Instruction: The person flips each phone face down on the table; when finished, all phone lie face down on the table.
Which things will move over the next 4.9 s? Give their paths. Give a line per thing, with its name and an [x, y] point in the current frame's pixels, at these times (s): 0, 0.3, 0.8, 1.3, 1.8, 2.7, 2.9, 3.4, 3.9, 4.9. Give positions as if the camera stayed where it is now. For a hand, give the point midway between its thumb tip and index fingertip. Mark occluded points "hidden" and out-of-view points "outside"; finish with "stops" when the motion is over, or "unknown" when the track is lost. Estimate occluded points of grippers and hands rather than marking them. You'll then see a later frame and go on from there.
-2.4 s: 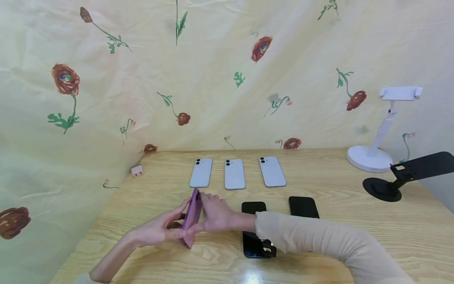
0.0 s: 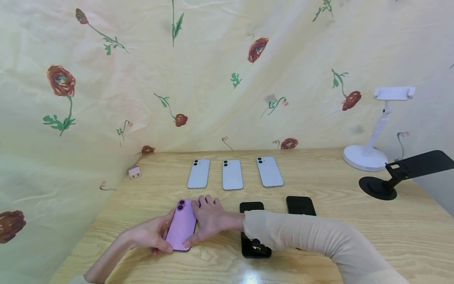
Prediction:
blue smartphone: [254, 229] [254, 229] [254, 229] [254, 229] [254, 229] [254, 229] [254, 228] [254, 228] [253, 225] [245, 222]
left hand: [182, 227] [183, 229] [191, 211] [248, 233] [260, 236] [260, 239] [260, 239] [260, 238] [258, 235] [257, 220]
right hand: [195, 223] [196, 223] [225, 214] [271, 219] [269, 222] [268, 224] [268, 223] [267, 221] [265, 215] [253, 210]

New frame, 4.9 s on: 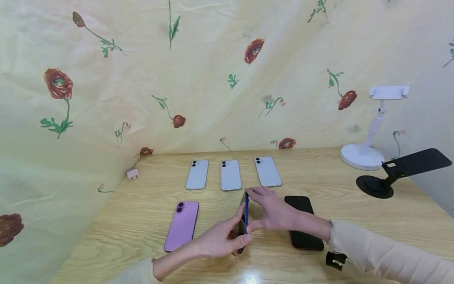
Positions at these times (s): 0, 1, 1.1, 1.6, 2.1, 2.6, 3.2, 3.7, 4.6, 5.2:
blue smartphone: [243, 222] [237, 221] [238, 221] [235, 221] [232, 222] [231, 224] [231, 225] [232, 226] stops
left hand: [255, 219] [246, 218] [246, 218] [241, 218] [236, 220] [232, 223] [231, 226] [230, 229] [232, 232] [231, 234]
right hand: [252, 210] [245, 209] [245, 210] [243, 215] [241, 219] [242, 222] [243, 223] stops

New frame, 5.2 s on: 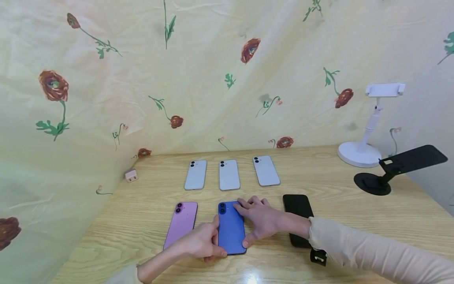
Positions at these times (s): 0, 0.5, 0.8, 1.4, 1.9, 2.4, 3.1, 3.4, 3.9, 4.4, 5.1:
left hand: [229, 234] [234, 220] [267, 214] [310, 232] [312, 232] [312, 233] [312, 232] [313, 230] [313, 229] [311, 228] [310, 222]
right hand: [244, 223] [259, 210] [299, 195] [323, 213] [318, 215] [317, 214] [317, 212] [317, 209] [316, 207] [314, 205] [309, 203]

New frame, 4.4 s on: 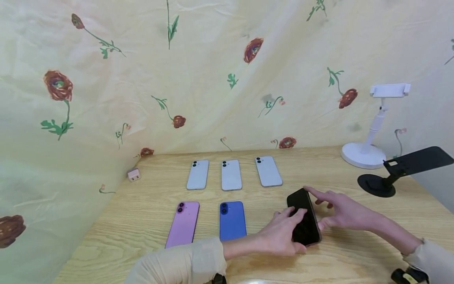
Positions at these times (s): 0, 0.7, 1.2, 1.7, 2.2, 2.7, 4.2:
pink smartphone: [304, 217] [300, 215] [298, 216] [294, 216] [292, 216] [288, 217] [283, 220]
left hand: [314, 229] [313, 223] [312, 214] [309, 214] [303, 215] [300, 216] [290, 226]
right hand: [317, 206] [312, 204] [309, 203] [304, 204] [299, 210] [296, 215] [296, 220]

